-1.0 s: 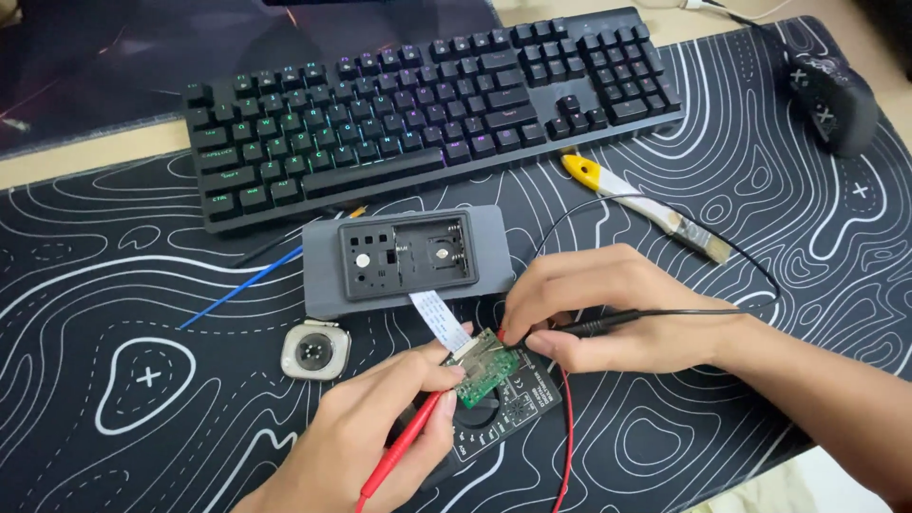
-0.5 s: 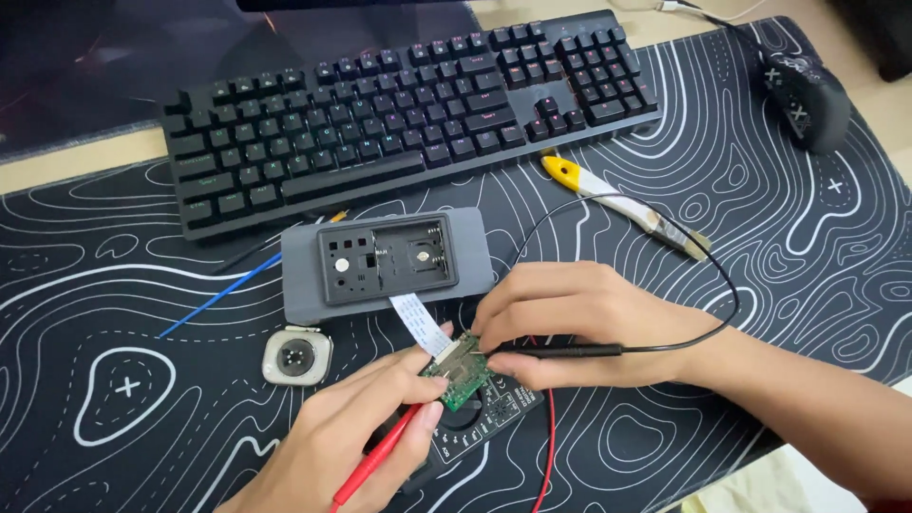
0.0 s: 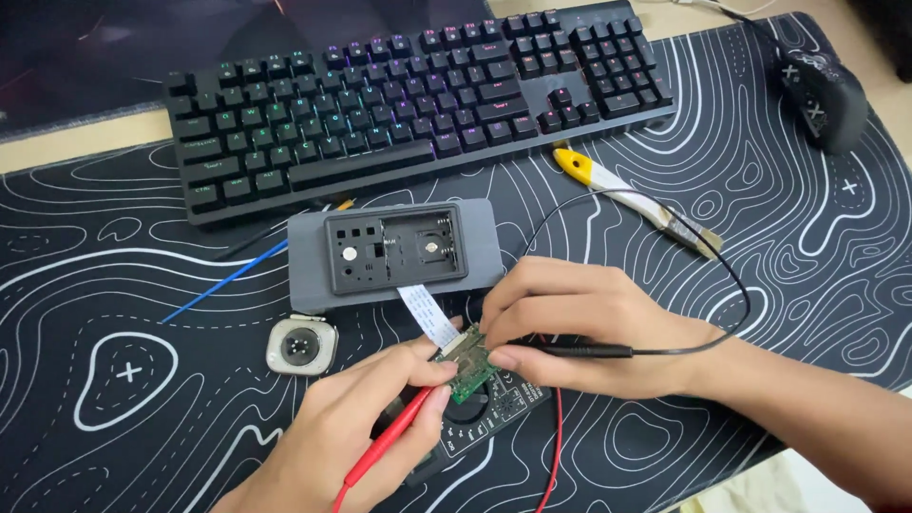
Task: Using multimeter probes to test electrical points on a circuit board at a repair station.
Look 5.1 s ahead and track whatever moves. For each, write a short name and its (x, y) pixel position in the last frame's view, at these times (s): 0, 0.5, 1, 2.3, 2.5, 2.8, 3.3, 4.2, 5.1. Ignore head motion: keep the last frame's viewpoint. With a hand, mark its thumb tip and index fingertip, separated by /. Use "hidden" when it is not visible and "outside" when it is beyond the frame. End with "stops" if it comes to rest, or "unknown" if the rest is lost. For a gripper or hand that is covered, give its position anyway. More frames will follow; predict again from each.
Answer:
red multimeter probe: (389, 436) (387, 441) (385, 443) (387, 441) (394, 437) (405, 423) stops
black multimeter probe: (573, 351) (533, 335) (527, 318) (554, 312) stops
left hand: (441, 403)/(450, 381) (441, 402)/(448, 377) (441, 393)/(444, 392) (438, 397)/(441, 386) (444, 392)/(439, 398) (435, 385)/(441, 388) (439, 393)/(452, 387) (438, 395)/(445, 385) (435, 402)/(447, 376)
right hand: (497, 361)/(486, 354) (485, 363)/(462, 355) (477, 348)/(454, 340) (496, 339)/(486, 345) (503, 331)/(490, 341) (504, 331)/(491, 343) (507, 335)/(492, 345) (503, 330)/(489, 338) (500, 330)/(490, 340)

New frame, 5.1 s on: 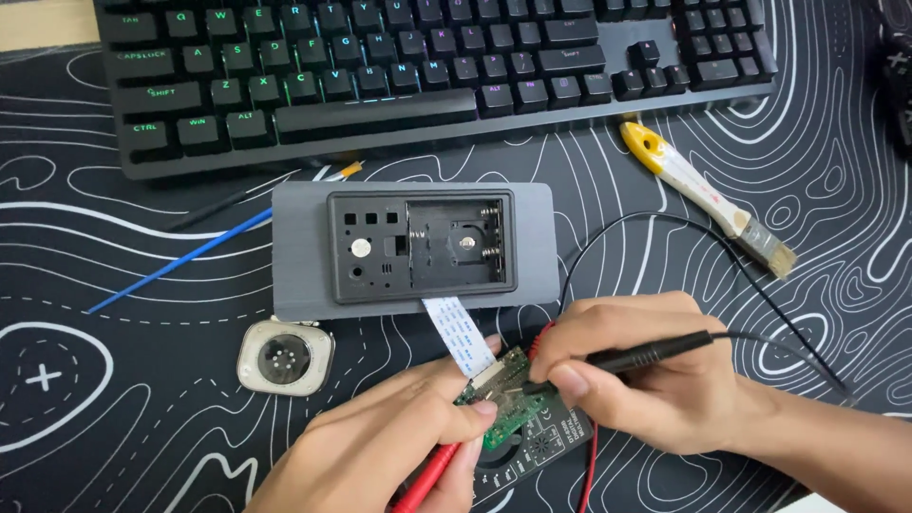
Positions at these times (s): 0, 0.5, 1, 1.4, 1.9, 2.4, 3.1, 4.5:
red multimeter probe: (426, 477) (434, 462) (432, 461) (437, 459) (418, 467) (406, 468) (401, 474) (396, 479)
black multimeter probe: (638, 355) (635, 365) (628, 363) (625, 360) (623, 354) stops
left hand: (459, 442)/(481, 417) (462, 429)/(491, 435) (454, 422)/(494, 436) (459, 426)/(496, 426) (464, 440)/(478, 425) (464, 439)/(479, 419) (458, 441)/(475, 429) (467, 446)/(468, 431)
right hand: (560, 369)/(536, 371) (555, 378)/(536, 377) (547, 382)/(529, 373) (544, 382)/(531, 373) stops

